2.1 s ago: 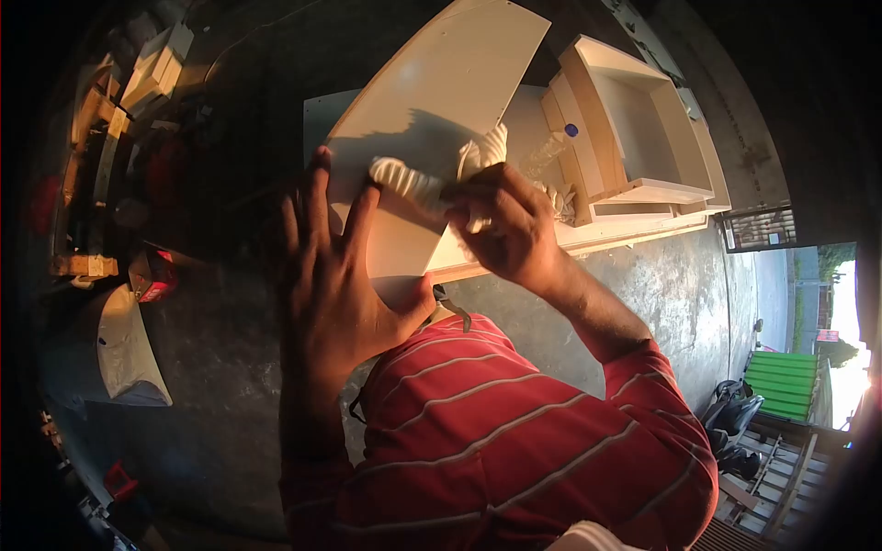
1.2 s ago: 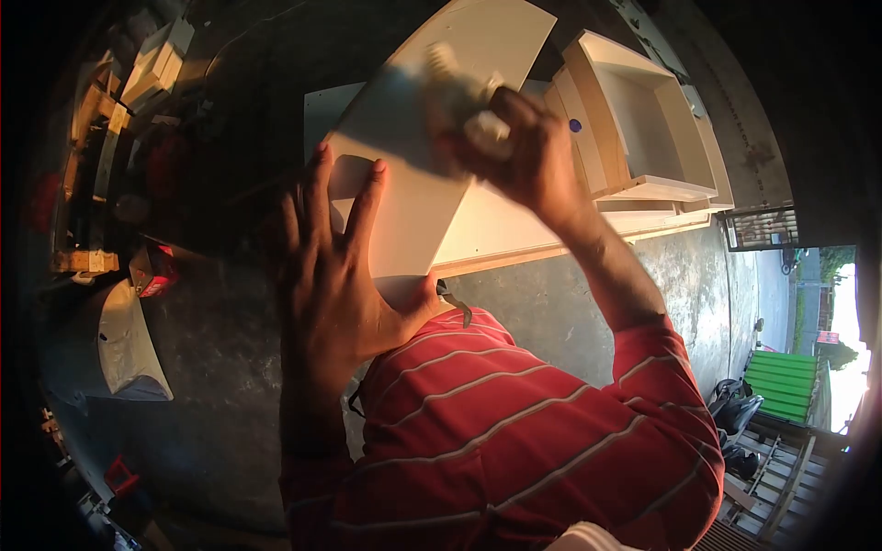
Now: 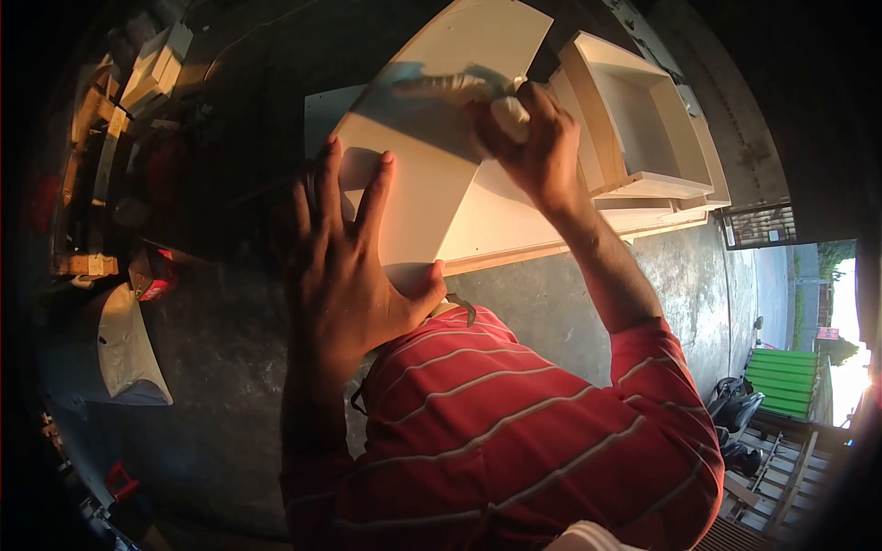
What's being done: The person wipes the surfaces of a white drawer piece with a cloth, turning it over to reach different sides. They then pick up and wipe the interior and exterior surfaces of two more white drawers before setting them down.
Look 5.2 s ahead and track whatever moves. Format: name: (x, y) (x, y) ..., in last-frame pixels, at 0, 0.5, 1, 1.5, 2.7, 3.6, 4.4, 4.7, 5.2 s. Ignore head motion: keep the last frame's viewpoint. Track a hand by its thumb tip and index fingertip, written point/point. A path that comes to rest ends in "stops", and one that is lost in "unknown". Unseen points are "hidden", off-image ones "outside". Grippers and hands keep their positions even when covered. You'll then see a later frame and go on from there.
white wooden drawer: (425, 142) (419, 134) (437, 123) (434, 112) (456, 107) (454, 108) (459, 115) (447, 115) (443, 97)
white wiping cloth: (489, 99) (471, 112) (516, 56) (511, 78) (449, 222) (500, 87) (509, 60) (490, 85) (474, 141)
left hand: (427, 261)/(386, 149) (425, 261)/(390, 147) (422, 269)/(389, 149) (426, 264)/(383, 150) (435, 270)/(390, 152) (445, 267)/(396, 151) (431, 271)/(402, 150) (436, 268)/(398, 148) (422, 270)/(387, 154)
right hand: (473, 110)/(505, 102) (456, 135)/(488, 116) (502, 58)/(534, 60) (477, 98)/(516, 95) (479, 241)/(482, 198) (487, 116)/(517, 113) (501, 80)/(524, 77) (479, 116)/(510, 110) (450, 182)/(492, 171)

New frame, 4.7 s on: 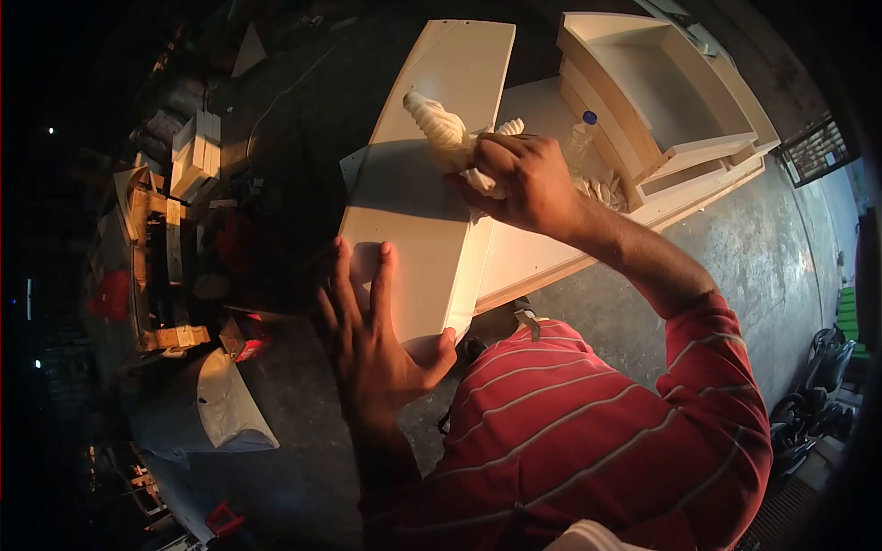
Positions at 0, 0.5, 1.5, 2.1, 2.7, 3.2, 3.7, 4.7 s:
white wooden drawer: (420, 190) (411, 174) (410, 164) (411, 206) (408, 201) (409, 196) (409, 195) (422, 203)
white wiping cloth: (455, 141) (451, 208) (324, 245) (458, 127) (485, 181) (491, 170) (483, 182) (475, 194)
left hand: (450, 328)/(385, 239) (441, 330)/(379, 245) (444, 334)/(344, 254) (444, 328)/(354, 240) (433, 325)/(361, 236) (440, 326)/(362, 237) (442, 330)/(365, 238) (433, 333)/(383, 240)
right hand: (456, 175)/(483, 157) (443, 251)/(473, 234) (379, 307)/(354, 285) (456, 155)/(467, 127) (479, 196)/(488, 179) (497, 159)/(482, 132) (484, 187)/(474, 173) (496, 195)/(478, 190)

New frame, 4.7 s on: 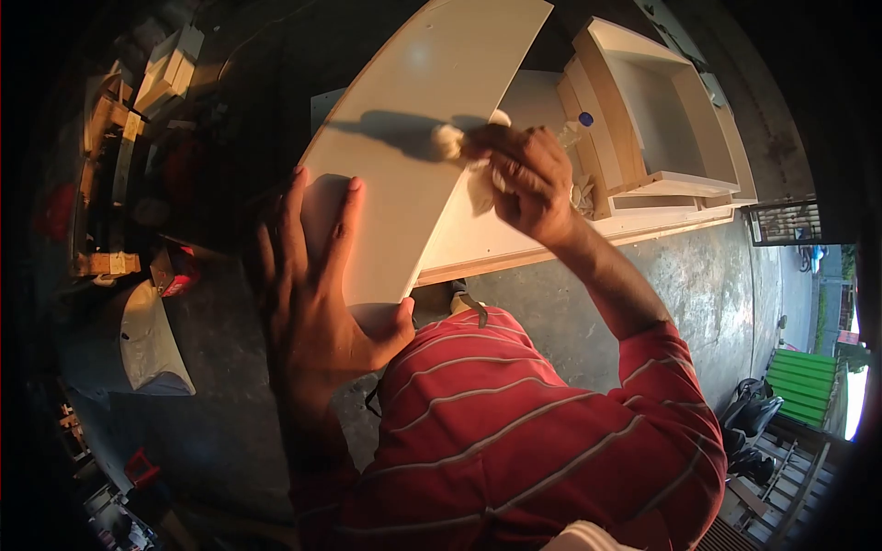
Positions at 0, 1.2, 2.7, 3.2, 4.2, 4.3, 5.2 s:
white wooden drawer: (418, 145) (430, 117) (449, 117) (459, 117) (446, 127) (447, 132) (488, 137)
white wiping cloth: (471, 154) (434, 230) (453, 176) (416, 215) (440, 202) (434, 200) (441, 211)
left hand: (391, 299)/(361, 176) (407, 299)/(355, 180) (404, 303)/(348, 182) (399, 303)/(341, 181) (381, 299)/(333, 176) (377, 302)/(331, 175) (437, 215)/(433, 100)
right hand: (491, 162)/(478, 150) (444, 233)/(422, 211) (457, 157)/(448, 155) (423, 209)/(417, 207) (445, 169)/(437, 164) (443, 165)/(434, 159) (457, 158)/(438, 163)

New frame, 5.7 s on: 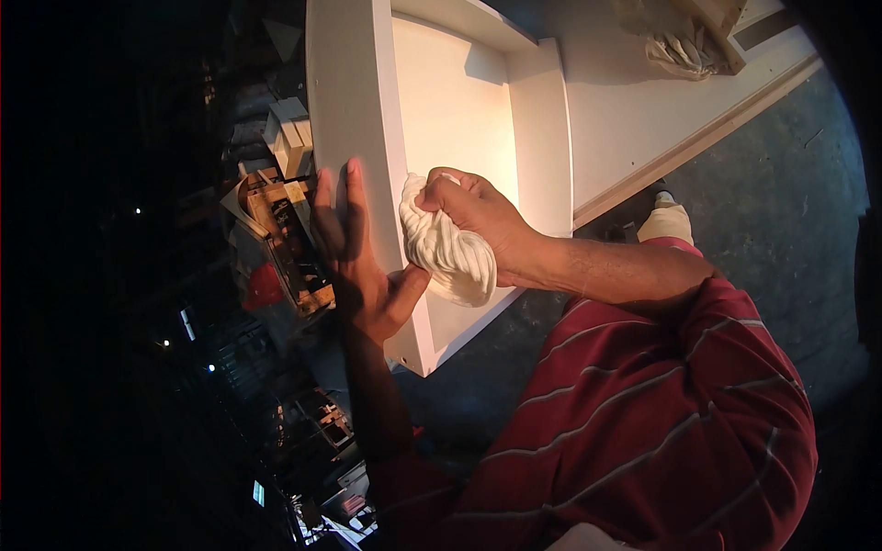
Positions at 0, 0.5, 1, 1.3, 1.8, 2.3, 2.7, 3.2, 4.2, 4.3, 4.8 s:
white wooden drawer: (434, 138) (419, 118) (415, 144) (398, 151) (391, 163) (422, 152) (420, 182) (414, 209) (399, 174) stops
white wiping cloth: (446, 244) (443, 199) (448, 234) (448, 212) (464, 220) (482, 224) (411, 115) (393, 185) (410, 89) (413, 98) (469, 104)
left hand: (434, 254)/(348, 160) (434, 257)/(349, 160) (428, 253)/(348, 157) (428, 249)/(354, 156) (423, 241)/(346, 156) (421, 267)/(349, 158) (424, 236)/(301, 176) (430, 229)/(305, 176) stops
right hand: (418, 189)/(417, 197) (409, 144)/(402, 157) (417, 174)/(415, 186) (418, 160)/(403, 174) (433, 164)/(396, 176) (464, 175)/(463, 184) (381, 90)/(376, 73) (400, 186)/(387, 177) (392, 79)/(379, 67) (391, 82)/(380, 66) (444, 52)/(442, 64)

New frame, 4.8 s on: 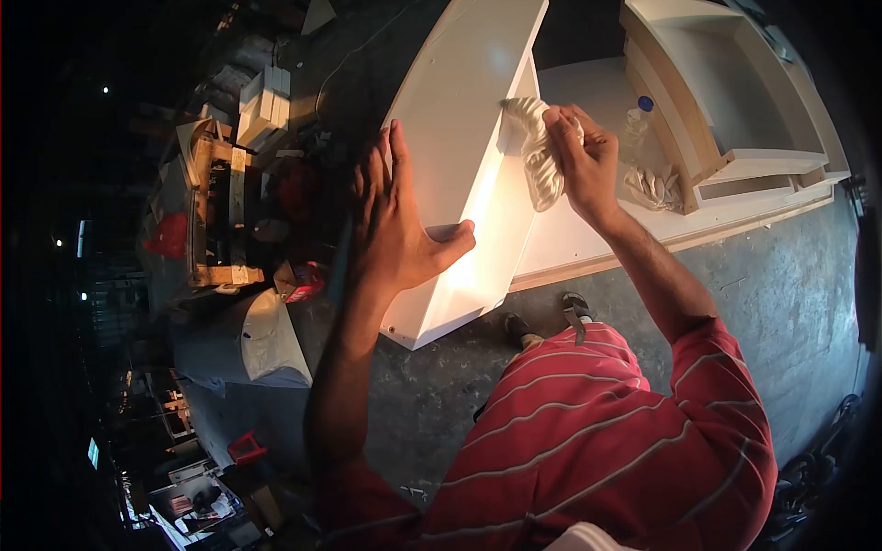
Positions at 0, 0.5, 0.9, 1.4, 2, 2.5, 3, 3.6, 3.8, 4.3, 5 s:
white wooden drawer: (469, 165) (458, 171) (456, 176) (457, 167) (431, 178) (436, 166) (430, 162) (465, 166) (456, 168) (455, 181) (466, 185)
white wiping cloth: (537, 152) (526, 157) (499, 182) (530, 71) (461, 57) (449, 67) (464, 32) (533, 63) (508, 152) (488, 151) (498, 149)
left hand: (463, 224)/(392, 120) (464, 223)/(396, 120) (464, 222)/(398, 119) (473, 217)/(382, 121) (457, 278)/(349, 198) (462, 271)/(356, 198) (469, 281)/(359, 195) (436, 293)/(355, 196) (431, 293)/(350, 197) (456, 219)/(408, 127) (466, 209)/(432, 122)
right hand: (550, 111)/(535, 116) (522, 120)/(518, 103) (484, 165)/(480, 143) (528, 20)/(520, 26) (469, 71)/(447, 60) (443, 78)/(448, 70) (476, 61)/(451, 51) (525, 59)/(522, 47) (508, 144)/(504, 124) (491, 141)/(483, 120) (497, 134)/(486, 118)

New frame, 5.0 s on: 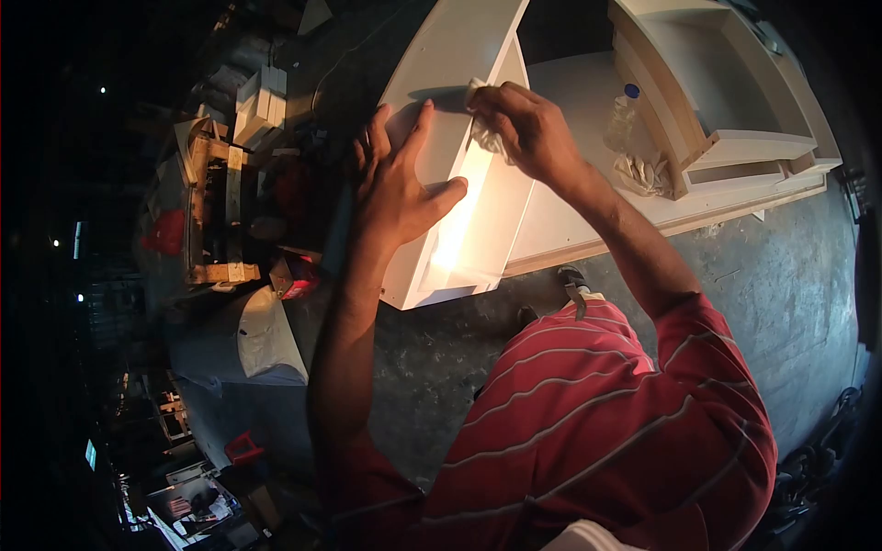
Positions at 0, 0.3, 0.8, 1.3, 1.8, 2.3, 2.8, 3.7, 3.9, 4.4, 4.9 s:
white wooden drawer: (458, 158) (464, 154) (460, 153) (456, 152) (449, 145) (462, 134) (470, 120) (471, 115) (475, 116) (471, 120) (471, 122)
white wiping cloth: (487, 124) (494, 112) (479, 159) (501, 102) (497, 100) (525, 41) (521, 33) (504, 82) (520, 53) (507, 86) (523, 47)
right hand: (486, 110)/(476, 96) (490, 91)/(481, 76) (476, 137)/(465, 127) (499, 73)/(486, 67) (499, 77)/(484, 68) (521, 17)/(513, 8) (523, 19)/(510, 11) (507, 71)/(493, 59) (518, 34)/(508, 27) (503, 74)/(491, 58) (523, 13)/(513, 16)

